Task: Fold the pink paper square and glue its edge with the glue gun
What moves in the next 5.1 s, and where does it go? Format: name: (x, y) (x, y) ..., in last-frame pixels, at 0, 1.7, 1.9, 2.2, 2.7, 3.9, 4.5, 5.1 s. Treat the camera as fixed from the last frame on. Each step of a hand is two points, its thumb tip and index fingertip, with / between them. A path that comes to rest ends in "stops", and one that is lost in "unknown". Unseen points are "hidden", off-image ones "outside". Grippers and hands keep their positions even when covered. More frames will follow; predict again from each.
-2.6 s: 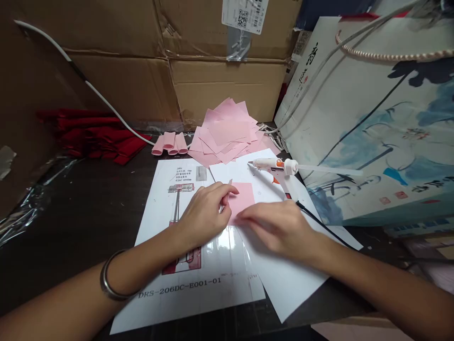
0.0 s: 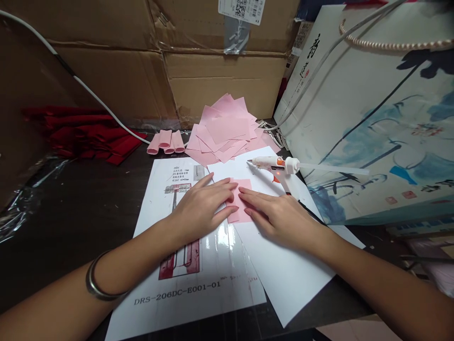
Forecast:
left hand: (235, 207)/(235, 201) (234, 209)/(239, 201) (234, 208)/(238, 201) (232, 208)/(240, 202) (233, 210)/(239, 201) (237, 213)/(243, 197) stops

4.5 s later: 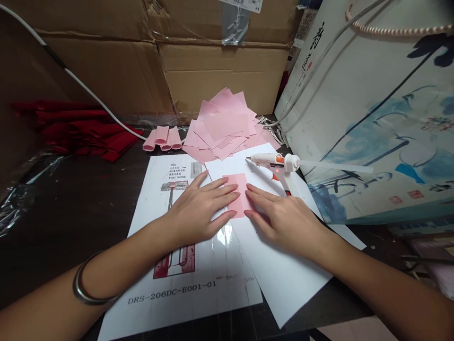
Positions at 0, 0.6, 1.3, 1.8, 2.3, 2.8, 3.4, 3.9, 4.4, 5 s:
right hand: (252, 209)/(245, 193) (258, 218)/(246, 212) (255, 213)/(243, 206) (248, 215)/(234, 208) (258, 211)/(247, 206) (258, 211)/(246, 206) (259, 209)/(247, 202) (265, 203)/(253, 198) (246, 211)/(228, 202) (245, 227)/(228, 212)

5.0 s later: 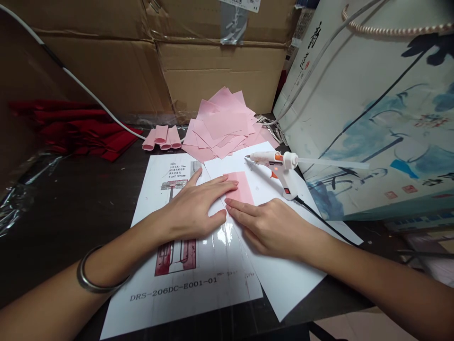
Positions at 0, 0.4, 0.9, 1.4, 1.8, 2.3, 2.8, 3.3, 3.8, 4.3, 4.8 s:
left hand: (226, 211)/(240, 187) (233, 197)/(241, 188) (236, 211)/(241, 188) (236, 212)/(241, 184) (239, 214)/(242, 182) (240, 235)/(241, 180) (223, 218)/(230, 208) (218, 181)/(227, 182) (227, 198)/(237, 193) (236, 208)/(237, 196) (235, 210)/(236, 195)
right hand: (245, 225)/(228, 210) (249, 245)/(228, 219) (255, 216)/(235, 205) (251, 217)/(230, 207) (247, 210)/(227, 202) (248, 231)/(229, 225) (252, 232)/(228, 225) (254, 233)/(229, 228) (255, 233)/(230, 226) (262, 192)/(250, 188) (262, 189)/(252, 191)

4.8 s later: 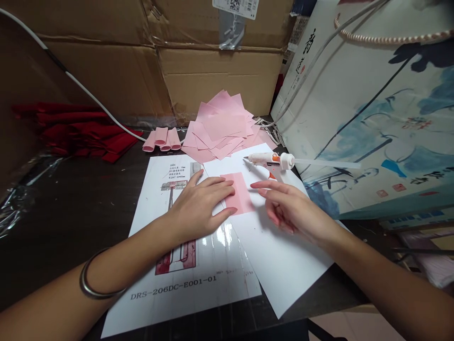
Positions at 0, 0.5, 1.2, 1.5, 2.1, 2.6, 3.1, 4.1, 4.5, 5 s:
white hot glue gun: (275, 162) (275, 162) (272, 168) (268, 169) (265, 169) (264, 168) (265, 170) (267, 172) (272, 173) (300, 195)
right hand: (260, 189)/(250, 191) (275, 182)/(285, 175) (272, 184)/(273, 191) (266, 183)/(276, 195) (264, 182)/(269, 189) (263, 182)/(268, 189) (264, 184)/(274, 193) (266, 186)/(272, 192) (272, 189)/(277, 197) (299, 215)/(319, 234)

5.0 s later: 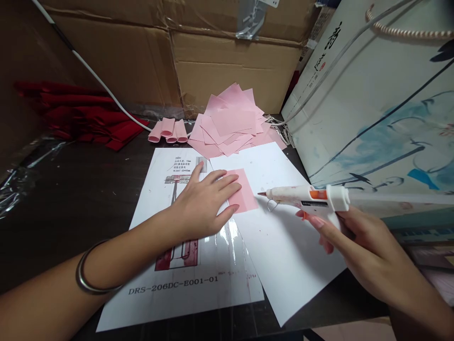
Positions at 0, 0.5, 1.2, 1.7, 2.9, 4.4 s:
white hot glue gun: (315, 199) (305, 206) (303, 205) (304, 205) (307, 207) (283, 190)
right hand: (311, 221)/(331, 242) (305, 227)/(315, 240) (303, 226)/(312, 235) (303, 228)/(327, 243) (307, 230)/(332, 247) (285, 209)/(305, 221)

